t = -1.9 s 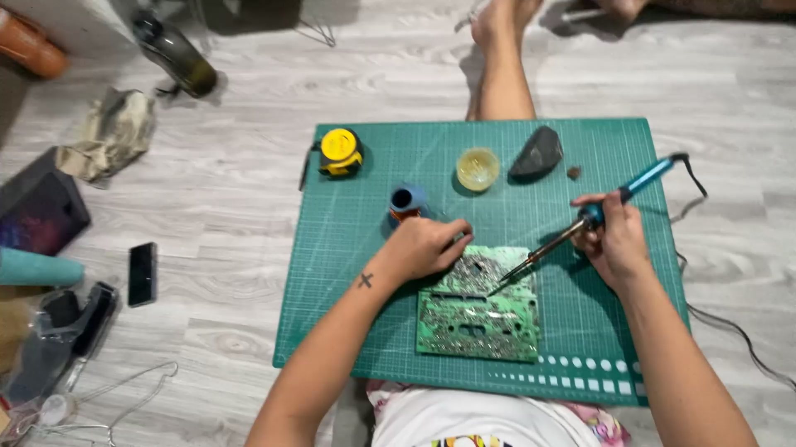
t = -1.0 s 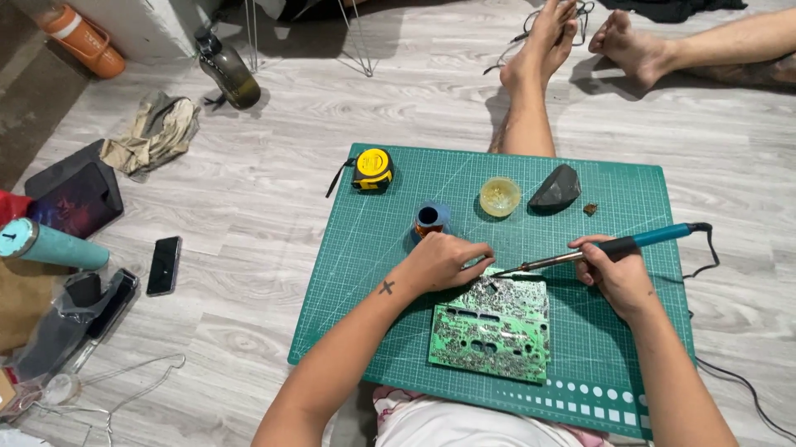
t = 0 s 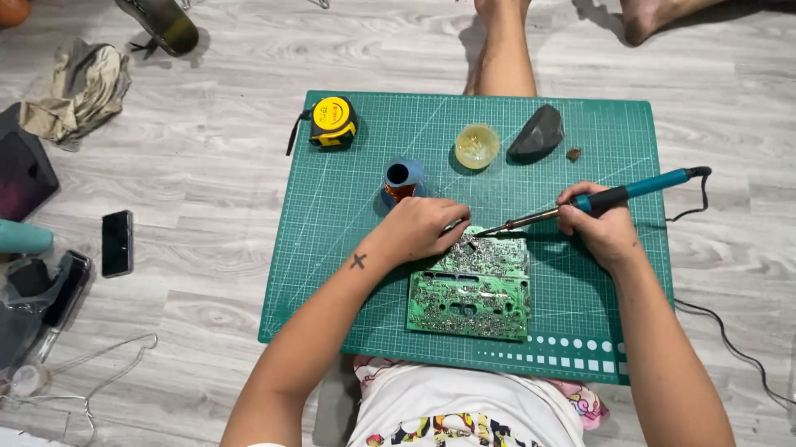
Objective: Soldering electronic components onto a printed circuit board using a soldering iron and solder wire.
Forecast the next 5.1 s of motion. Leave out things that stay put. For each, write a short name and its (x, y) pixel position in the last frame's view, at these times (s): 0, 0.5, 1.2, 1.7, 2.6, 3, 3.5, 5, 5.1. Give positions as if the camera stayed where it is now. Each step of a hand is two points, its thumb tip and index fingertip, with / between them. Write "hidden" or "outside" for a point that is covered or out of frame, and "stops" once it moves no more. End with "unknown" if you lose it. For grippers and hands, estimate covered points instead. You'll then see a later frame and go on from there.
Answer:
teal and black soldering iron: (581, 206) (585, 207) (587, 208) (593, 203) (595, 198) (593, 200) (588, 192) (536, 195) (536, 195)
thin solder wire: (470, 225) (468, 229) (469, 234) (473, 229) (473, 242) (478, 235) (476, 231) (486, 219) (487, 218)
left hand: (462, 223)/(467, 212) (462, 224)/(460, 222) (463, 229)/(454, 229) (468, 224)/(462, 225) (463, 243)/(469, 243) (470, 238)/(469, 231) (469, 224)/(465, 222) (477, 212)/(483, 214) (477, 211)/(483, 214)
right hand: (558, 208)/(559, 200) (566, 200)/(565, 201) (569, 199)/(569, 203) (581, 191)/(579, 196) (578, 189)/(575, 196) (574, 190)/(572, 194) (570, 182)/(584, 182) (486, 232)/(489, 232) (487, 231)/(488, 233)

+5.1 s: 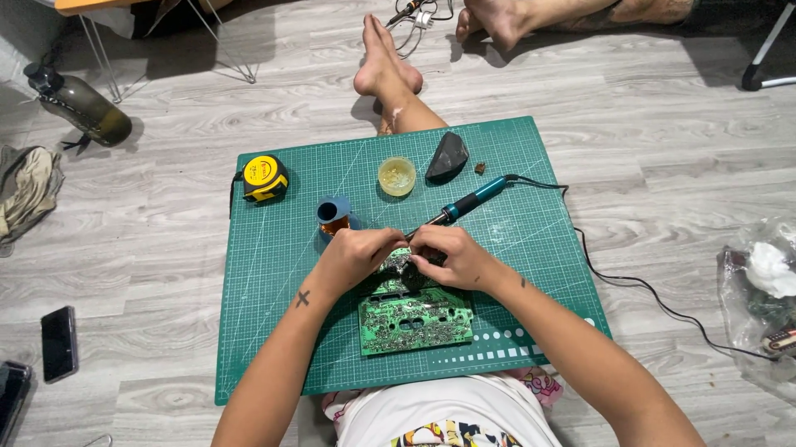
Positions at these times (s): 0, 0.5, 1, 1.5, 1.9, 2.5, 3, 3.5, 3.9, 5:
left hand: (398, 237)/(404, 239) (398, 238)/(398, 238) (403, 247)/(405, 248) (395, 241)/(397, 241) (383, 228)/(384, 230) (402, 255)/(403, 250) (402, 253)/(399, 254) (398, 247)/(393, 249) (397, 244)/(393, 244) (390, 234)/(388, 236)
right hand: (410, 254)/(412, 255) (409, 256)/(413, 249) (413, 250)/(410, 247) (413, 253)/(410, 251) (410, 256)/(408, 255) (411, 250)/(405, 239) (416, 246)/(407, 230) (413, 248)/(403, 236) (406, 254)/(395, 246) unknown

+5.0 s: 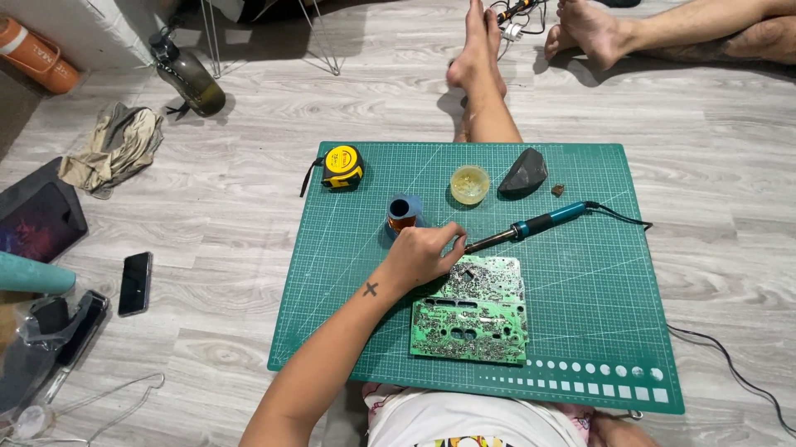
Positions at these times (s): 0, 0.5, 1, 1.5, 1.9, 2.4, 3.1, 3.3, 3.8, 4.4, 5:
teal and black soldering iron: (521, 230) (521, 230) (521, 230) (521, 230) (521, 230) (521, 230) (520, 226) (529, 223) (544, 214) (573, 229) (570, 231)
thin solder wire: (465, 241) (464, 238) (466, 243) (463, 243) (464, 241) (467, 239) (465, 234) (464, 235) (465, 239) (468, 250) (467, 265)
left hand: (460, 235)/(457, 236) (458, 235)/(457, 236) (461, 242)/(457, 240) (456, 242)/(456, 238) (458, 243)/(456, 239) (461, 236)/(462, 236) (457, 234)/(463, 231) (455, 233)/(463, 231) (457, 238)/(462, 238) (458, 247)/(463, 242) (459, 262)/(458, 259)

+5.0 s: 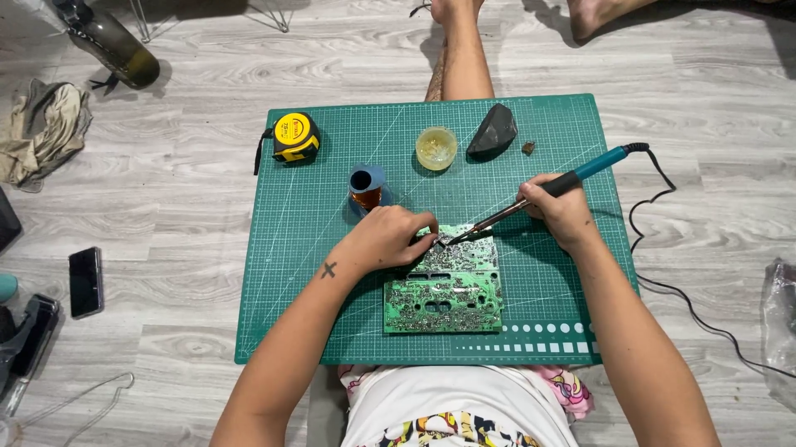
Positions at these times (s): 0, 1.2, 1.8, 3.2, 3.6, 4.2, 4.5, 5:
teal and black soldering iron: (540, 195) (537, 195) (544, 192) (550, 188) (563, 181) (547, 195) stops
thin solder wire: (438, 237) (440, 240) (443, 238) (436, 222) (430, 219) (435, 231) (438, 235) (441, 237)
left hand: (429, 234)/(428, 231) (434, 233)/(433, 230) (435, 239)/(436, 236) (428, 219)/(431, 217) (423, 218)/(425, 213) (428, 227)/(428, 224) (429, 231)/(426, 230) (434, 231)/(431, 232)
right hand: (522, 184)/(522, 195) (521, 185)/(521, 197) (528, 182)/(527, 194) (537, 175)/(534, 181) (547, 168)/(544, 173) (530, 184)/(530, 195) stops

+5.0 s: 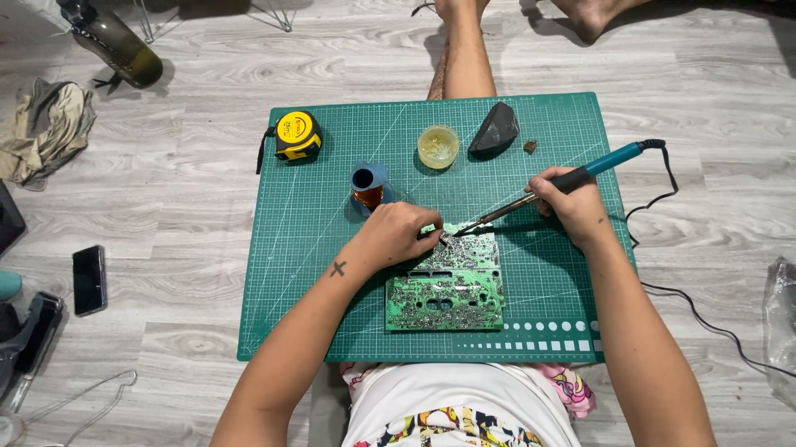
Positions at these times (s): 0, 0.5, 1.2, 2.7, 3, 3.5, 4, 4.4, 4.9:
left hand: (436, 228)/(434, 229) (437, 237)/(438, 236) (438, 235)/(441, 234) (450, 247)/(443, 243) (443, 245)/(439, 239) stops

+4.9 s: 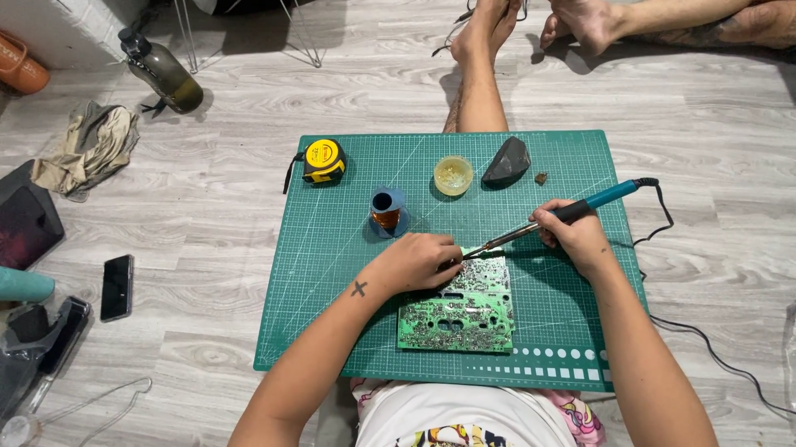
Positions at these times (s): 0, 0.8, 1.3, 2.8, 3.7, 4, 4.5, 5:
teal and black soldering iron: (550, 220) (553, 222) (552, 221) (545, 213) (520, 228) stops
thin solder wire: (461, 261) (447, 249) (445, 247) (447, 225) (458, 238) (461, 245) stops
left hand: (458, 263)/(455, 263) (442, 246)/(439, 244) (438, 245)/(436, 244) (441, 224)/(445, 224) (451, 235)/(452, 238) (454, 241)/(455, 241) (454, 239)/(452, 240) (451, 239)/(446, 240)
right hand: (537, 211)/(536, 221) (540, 211)/(538, 219) (539, 209)/(537, 219) (534, 204)/(546, 205) (465, 240)/(462, 234) (467, 241)/(464, 239) (470, 248)/(471, 251) (468, 252)/(468, 249)

